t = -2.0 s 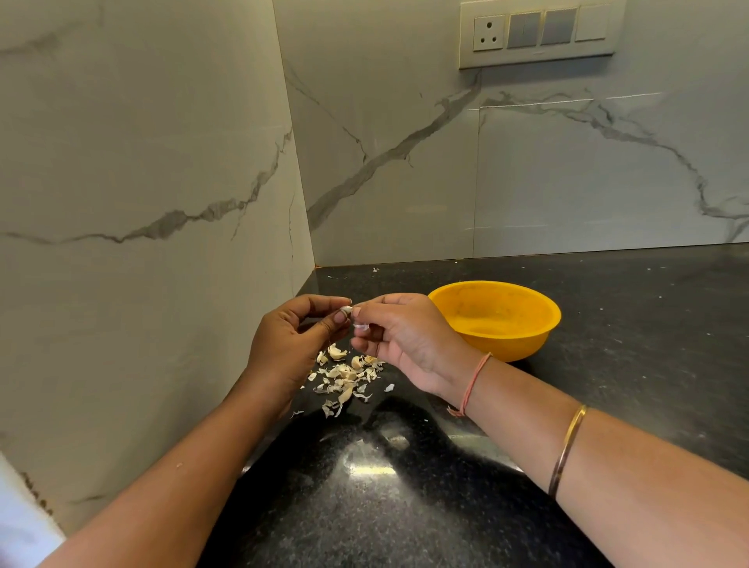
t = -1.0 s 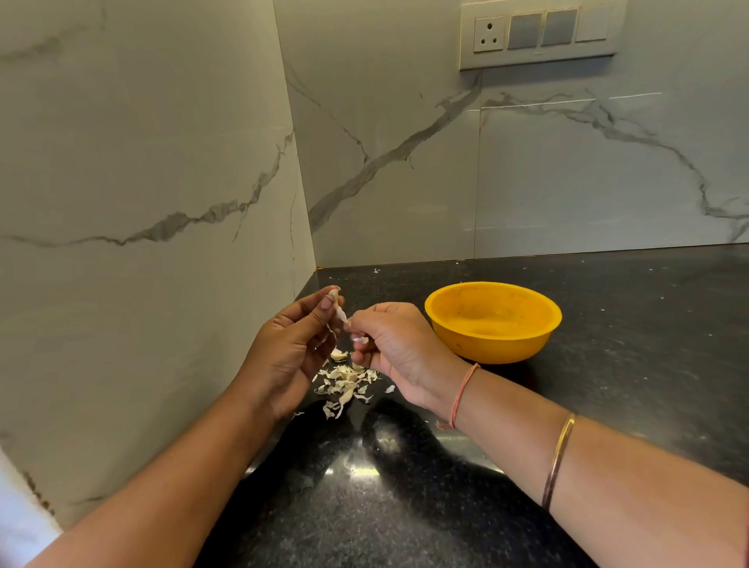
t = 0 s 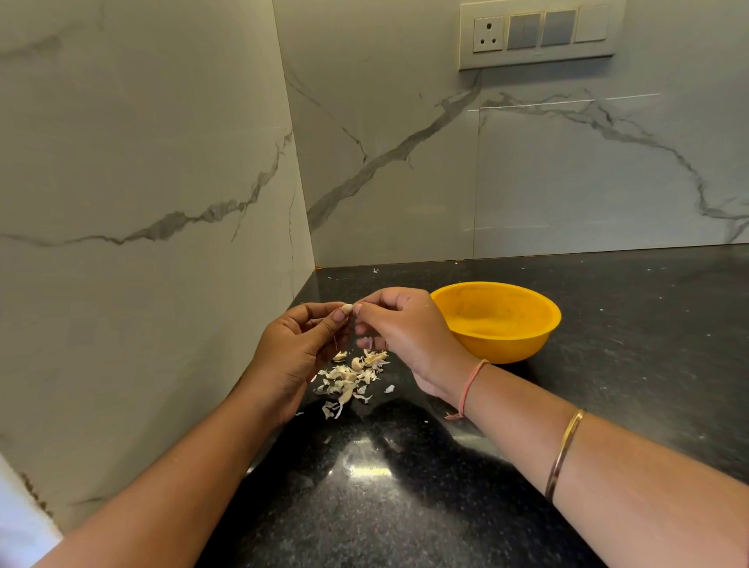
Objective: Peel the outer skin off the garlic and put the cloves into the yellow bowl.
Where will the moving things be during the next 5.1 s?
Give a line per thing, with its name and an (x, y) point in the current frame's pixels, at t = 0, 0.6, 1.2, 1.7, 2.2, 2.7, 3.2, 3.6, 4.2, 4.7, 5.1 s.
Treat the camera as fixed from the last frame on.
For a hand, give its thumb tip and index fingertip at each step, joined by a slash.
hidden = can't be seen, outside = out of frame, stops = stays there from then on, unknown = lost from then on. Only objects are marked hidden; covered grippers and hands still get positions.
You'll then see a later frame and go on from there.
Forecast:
small garlic clove: (348, 309) (353, 309) (349, 313) (323, 303) (343, 315) (348, 318) (353, 314) (355, 310) (346, 305) (346, 314) (356, 312)
left hand: (344, 314)/(350, 306) (348, 316)/(359, 310) (347, 311)/(358, 308) (324, 308)/(331, 296) (340, 319)/(347, 305) (343, 320)/(349, 309) (347, 323)/(354, 306) (349, 320)/(353, 296) (339, 314)/(350, 310) (356, 323)/(352, 305) (338, 312)/(351, 312)
right hand: (355, 308)/(349, 315) (358, 315)/(359, 319) (354, 320)/(357, 326) (350, 318)/(366, 346) (355, 307)/(349, 307) (354, 312)/(351, 316) (365, 306)/(358, 316) (364, 317)/(355, 325) (346, 303)/(346, 295) (352, 312)/(349, 311) (362, 308)/(354, 305)

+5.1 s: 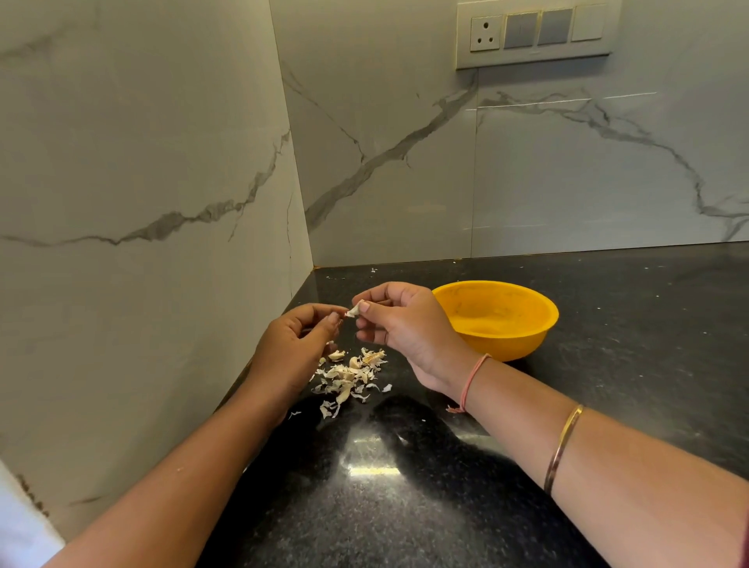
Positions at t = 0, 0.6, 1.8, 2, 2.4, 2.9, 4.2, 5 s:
small garlic clove: (353, 312) (347, 313) (344, 310) (339, 315) (347, 315) (342, 318) (351, 307) (346, 308)
left hand: (335, 312)/(349, 312) (339, 313)/(340, 315) (333, 302)/(341, 316) (319, 295)/(327, 309) (325, 315)/(331, 305) (339, 315)/(345, 316) (346, 311)/(351, 302) (344, 317)/(345, 297)
right hand: (360, 308)/(351, 305) (350, 307)/(342, 308) (339, 319)/(340, 305) (339, 325)/(338, 311) (342, 326)/(342, 307) (339, 326)/(340, 313) (351, 314)/(354, 302) (348, 311)/(346, 311)

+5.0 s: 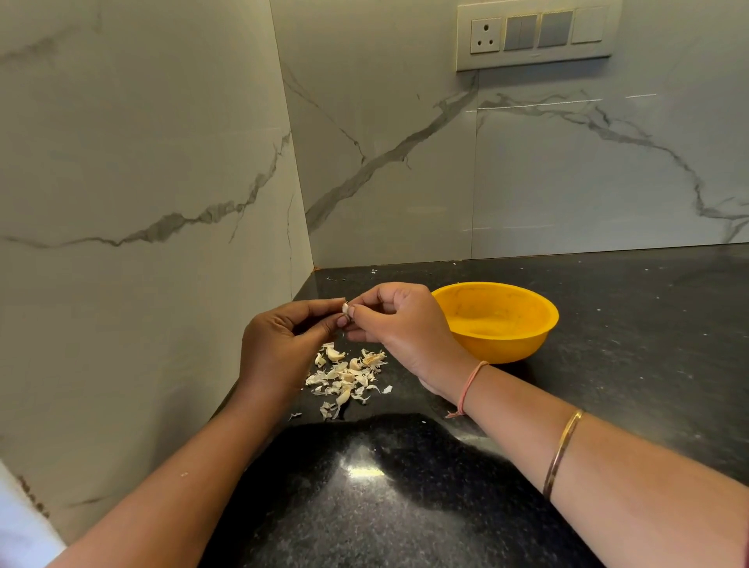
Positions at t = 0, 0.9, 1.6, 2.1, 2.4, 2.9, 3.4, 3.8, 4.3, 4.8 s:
left hand: (344, 319)/(346, 299) (338, 316)/(346, 297) (341, 315)/(346, 303) (341, 315)/(345, 312) (337, 312)/(340, 311) (326, 314)/(336, 311) (337, 316)/(342, 316) (336, 313)/(339, 316) (337, 305)/(338, 294) (335, 310)/(332, 297)

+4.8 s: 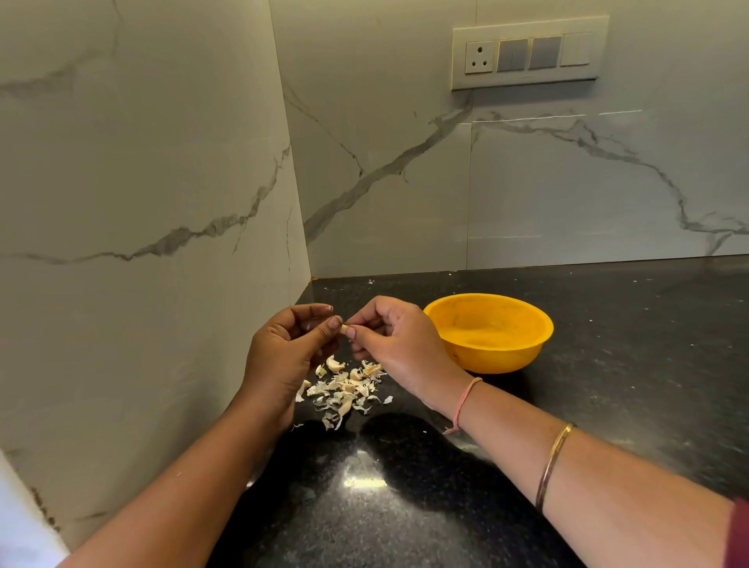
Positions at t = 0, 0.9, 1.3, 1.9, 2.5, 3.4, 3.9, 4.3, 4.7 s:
garlic clove with papery skin: (335, 365) (335, 365) (335, 365) (335, 365) (335, 365) (335, 365) (335, 365) (331, 366) (352, 343)
left hand: (337, 322)/(334, 308) (331, 318)/(325, 307) (347, 330)/(336, 308) (345, 327)/(340, 310) (344, 331)/(328, 318) (313, 326)/(330, 326) (293, 303)/(310, 319) (287, 313)/(289, 308) (314, 338)/(326, 320)
right hand: (348, 328)/(348, 329) (375, 326)/(358, 329) (350, 325)/(345, 322) (356, 324)/(349, 315) (350, 325)/(342, 318) (447, 308)/(447, 307) (357, 326)/(344, 322) (344, 366)/(335, 366) (351, 339)/(341, 329)

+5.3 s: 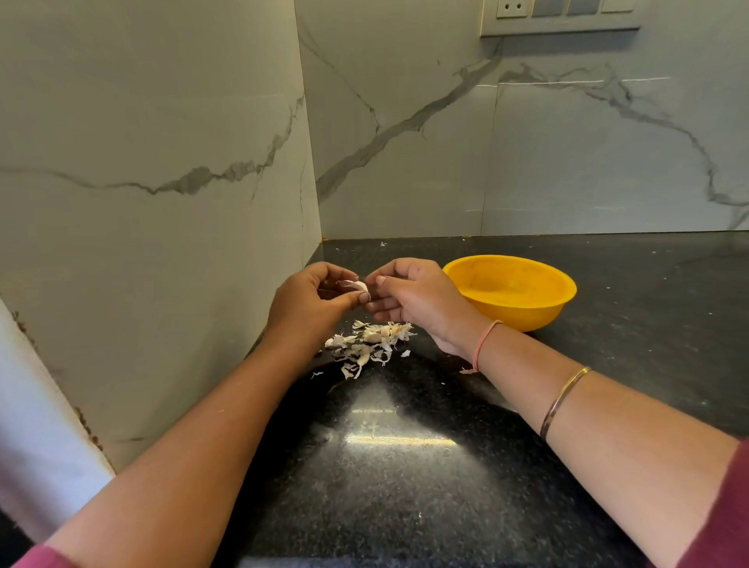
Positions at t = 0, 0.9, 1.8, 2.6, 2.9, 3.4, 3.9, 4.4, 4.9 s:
garlic clove with papery skin: (359, 288) (357, 277) (356, 278) (354, 280) (353, 281) (355, 280) (351, 273) (354, 278) (360, 274)
left hand: (368, 294)/(361, 278) (354, 270)/(354, 269) (352, 270)/(351, 267) (351, 273)/(349, 267) (352, 273)/(350, 267) (353, 273)/(352, 266) (347, 266)/(343, 256) (348, 275)/(343, 264) (352, 269)/(348, 259)
right hand: (378, 282)/(365, 283) (368, 276)/(361, 278) (369, 280)/(358, 290) (367, 281)/(355, 289) (364, 281)/(357, 291) (367, 283)/(361, 293) (363, 274)/(377, 308) (356, 285)/(354, 287) (368, 278)/(361, 277)

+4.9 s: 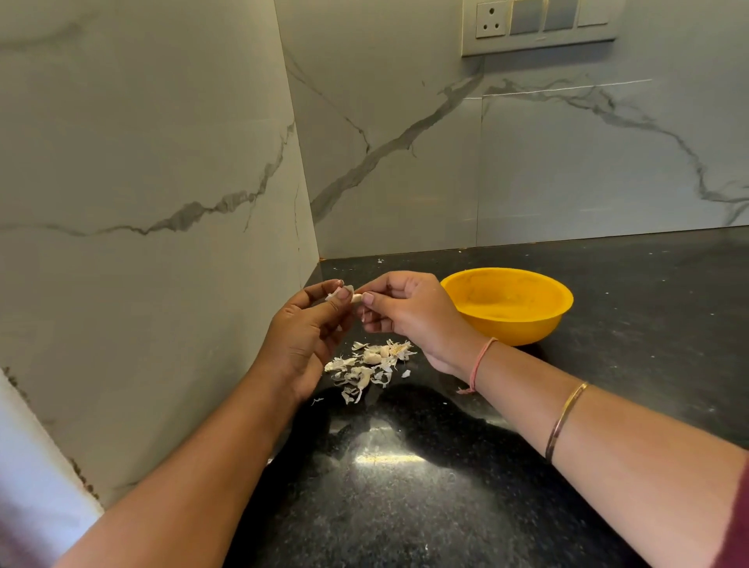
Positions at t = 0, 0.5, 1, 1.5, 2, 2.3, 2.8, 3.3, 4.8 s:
garlic clove with papery skin: (355, 297) (356, 303) (351, 303) (354, 307) (358, 312) (362, 317) (368, 322) (370, 322) (347, 292)
left hand: (347, 292)/(342, 282) (347, 290)/(357, 294) (358, 308)/(359, 300) (364, 311)/(361, 310) (362, 314)/(367, 313) (365, 319)/(371, 318) (370, 326)/(378, 318) (371, 325)/(382, 316) (348, 296)/(348, 286)
right hand: (363, 299)/(356, 299) (366, 297)/(360, 291) (373, 293)/(356, 285) (361, 297)/(352, 301) (358, 310)/(368, 325) (359, 316)/(372, 327) (365, 320)/(384, 334) (367, 322)/(383, 329) (362, 308)/(376, 331)

